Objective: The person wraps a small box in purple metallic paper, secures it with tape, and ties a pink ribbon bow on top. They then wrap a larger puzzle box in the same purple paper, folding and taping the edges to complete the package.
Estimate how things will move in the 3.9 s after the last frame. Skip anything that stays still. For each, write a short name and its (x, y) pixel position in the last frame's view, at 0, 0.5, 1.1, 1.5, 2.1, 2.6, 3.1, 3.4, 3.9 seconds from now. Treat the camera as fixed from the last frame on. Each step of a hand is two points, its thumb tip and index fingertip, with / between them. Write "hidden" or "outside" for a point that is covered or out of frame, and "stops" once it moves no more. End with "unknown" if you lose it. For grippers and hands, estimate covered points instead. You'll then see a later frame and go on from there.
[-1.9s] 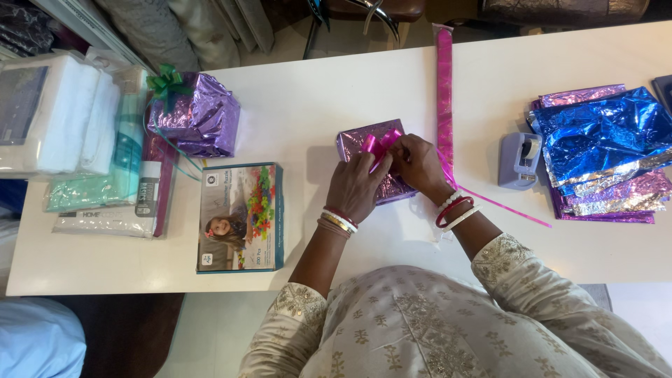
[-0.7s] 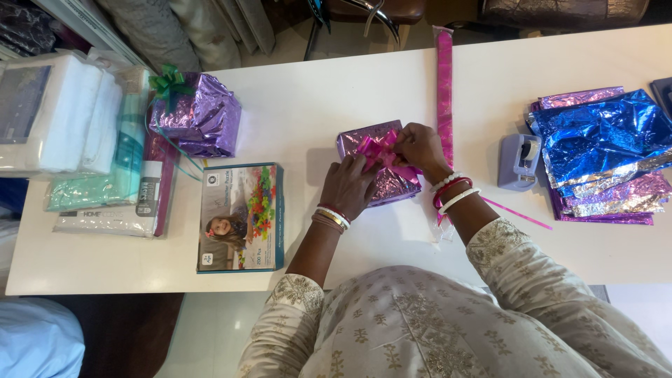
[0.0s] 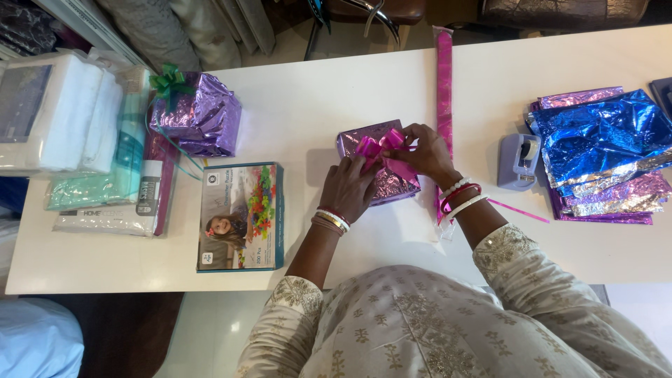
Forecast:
pink ribbon bow: (382, 149) (383, 150) (389, 150) (395, 150) (378, 149) (376, 153) (379, 156) (380, 164) (379, 174)
left hand: (375, 183)/(377, 166) (373, 186)/(377, 169) (372, 191)/(380, 165) (393, 182)/(393, 162) (378, 164)/(377, 162) (377, 173)/(375, 171) (342, 178)/(336, 171) (376, 171)/(343, 129) (306, 154)/(310, 168)
right hand: (387, 156)/(402, 142) (388, 154)/(395, 148) (394, 154)/(393, 147) (403, 153)/(404, 149) (422, 143)/(416, 138) (382, 164)/(382, 145) (386, 157)/(387, 139) (386, 176)/(378, 146) (390, 178)/(384, 150)

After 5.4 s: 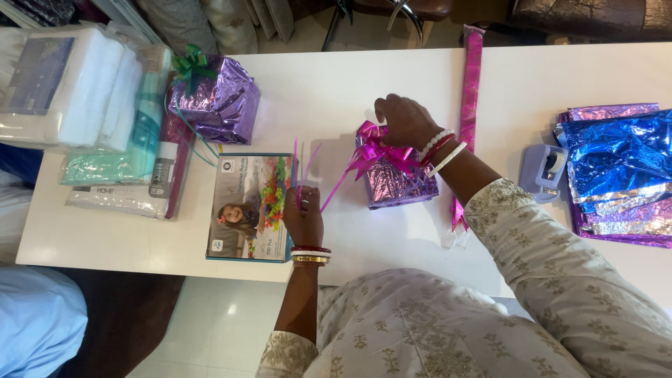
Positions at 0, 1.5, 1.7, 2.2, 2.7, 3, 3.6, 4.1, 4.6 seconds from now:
pink ribbon bow: (378, 150) (347, 117) (336, 102) (279, 86) stops
small box wrapped in glittery purple paper: (397, 168) (356, 140) (342, 125) (292, 111) stops
long pack of pink pull ribbons: (468, 126) (468, 126) (468, 126) (468, 126) (468, 126) (485, 119) (524, 132) stops
pink metallic wrapping sheets: (632, 220) (632, 220) (632, 220) (632, 220) (632, 220) (632, 220) (632, 220) (655, 206) (642, 209)
left hand: (316, 190)/(313, 192) (345, 178)/(317, 155) (366, 186)/(334, 162) (368, 224)/(344, 196) (404, 222)/(391, 196) (407, 225)/(397, 198) (392, 230)/(381, 207) (388, 231)/(378, 209) (421, 222)/(417, 207)
right hand: (384, 140)/(387, 121) (360, 170)/(385, 134) (348, 156)/(372, 124) (326, 141)/(341, 122) (511, 191)/(514, 195) (440, 183)/(447, 157) (475, 178)/(505, 155) (566, 196)/(579, 192) (566, 221)/(583, 213)

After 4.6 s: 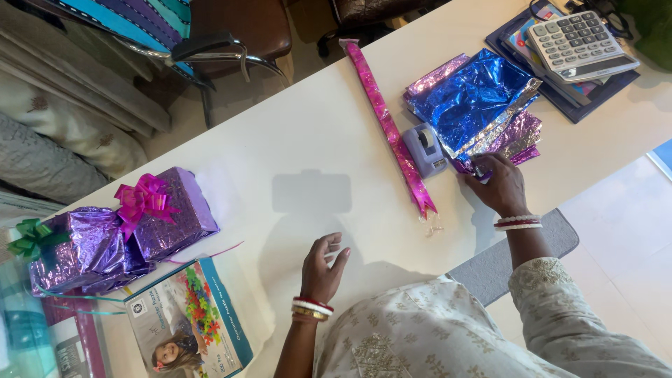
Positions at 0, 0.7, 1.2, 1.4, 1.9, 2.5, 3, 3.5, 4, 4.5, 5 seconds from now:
purple metallic wrapping sheet: (479, 169) (498, 158) (440, 152) (371, 170) (326, 196) (327, 219) (324, 226) (329, 227) (328, 227) (316, 174) (309, 183)
blue metallic wrapping sheet: (475, 102) (480, 109) (507, 110) (505, 117) stops
pink metallic wrapping sheets: (511, 139) (454, 82) (453, 88) stops
left hand: (347, 250)/(340, 235) (468, 196)/(457, 171) (425, 179)/(429, 167) (355, 210)/(353, 194) (353, 241)/(330, 227) (262, 269)/(245, 275) (275, 276)/(260, 274) (277, 276)/(254, 270) (287, 282)/(277, 286) (285, 297)/(284, 292) (286, 301)/(285, 298)
right hand: (467, 176)/(475, 162) (502, 165)/(504, 161) (449, 201)/(455, 195) (416, 192)/(435, 173) (354, 208)/(351, 198) (372, 198)/(367, 184) (347, 221)/(353, 219) (293, 221)/(298, 215) (291, 217)/(292, 205) (252, 111)/(259, 103) (231, 174)/(209, 144)

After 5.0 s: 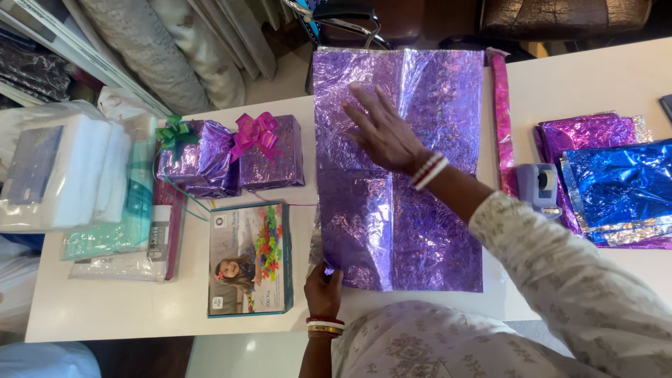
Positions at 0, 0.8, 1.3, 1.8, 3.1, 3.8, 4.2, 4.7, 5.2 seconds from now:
puzzle box with girl picture: (250, 258) (250, 258) (250, 258) (256, 254) (416, 152) (418, 154) (417, 155) (413, 159) (413, 159)
left hand: (338, 269)/(336, 266) (338, 254)/(330, 239) (348, 267)/(337, 270) (250, 313)/(239, 312) (366, 161)/(352, 147) (371, 158)/(356, 145) (378, 162)/(358, 148) (377, 287)/(374, 266) (351, 276)/(355, 263)
right hand: (347, 135)/(343, 100) (433, 238)/(446, 198) (430, 239)/(441, 194) (273, 217)/(277, 185) (459, 177)/(479, 169) (460, 180)/(480, 169) (456, 181)/(476, 170) (477, 293)/(463, 255) (499, 281)/(478, 258)

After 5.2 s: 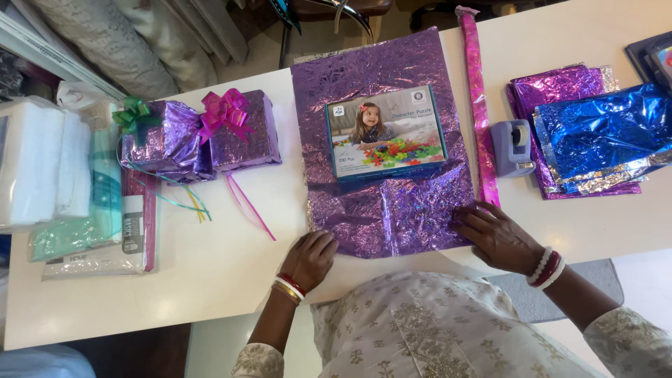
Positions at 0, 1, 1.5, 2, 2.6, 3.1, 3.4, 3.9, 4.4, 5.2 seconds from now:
purple metallic wrapping sheet: (380, 145) (381, 146) (384, 179) (386, 180) (384, 180) (384, 181) (385, 180) (384, 179) (382, 180) (393, 182)
puzzle box with girl picture: (385, 131) (385, 131) (391, 200) (386, 175) stops
left hand: (331, 255)/(334, 242) (305, 251)/(311, 241) (303, 267)/(305, 266) (306, 211)/(309, 221) (300, 209)/(303, 213) (320, 211)/(310, 208) (314, 207)/(308, 207) (314, 204)/(308, 208) (400, 251)/(395, 217) (398, 252)/(396, 214)
right hand: (475, 245)/(454, 225) (488, 233)/(486, 227) (512, 234)/(507, 232) (474, 180)/(474, 185) (474, 222)/(488, 233) (477, 214)/(481, 224) (454, 226)/(476, 207) (394, 254)/(401, 192) (399, 253)/(399, 193) (391, 130)/(383, 94)

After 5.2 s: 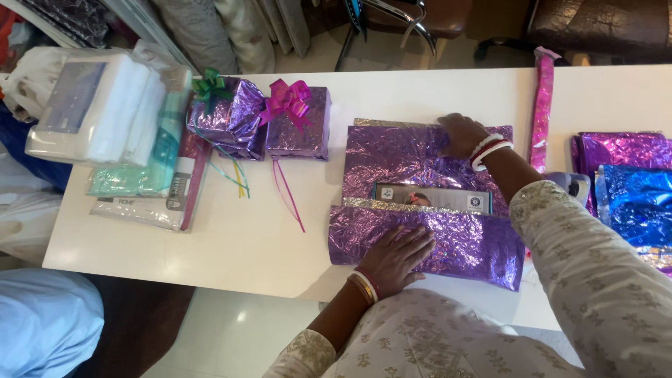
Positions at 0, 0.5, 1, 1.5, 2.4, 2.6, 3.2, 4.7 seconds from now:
purple metallic wrapping sheet: (428, 208) (429, 208) (422, 230) stops
left hand: (425, 279)/(432, 240) (426, 281)/(434, 240) (424, 281)/(431, 239) (419, 274)/(428, 241) (418, 274)/(421, 226) stops
right hand: (440, 157)/(440, 120) (436, 151)/(442, 141) (443, 219)/(422, 199) (444, 243)/(425, 215) (531, 196)/(516, 163) (517, 196)/(508, 174) (533, 204)/(533, 203) (519, 208)/(523, 199)

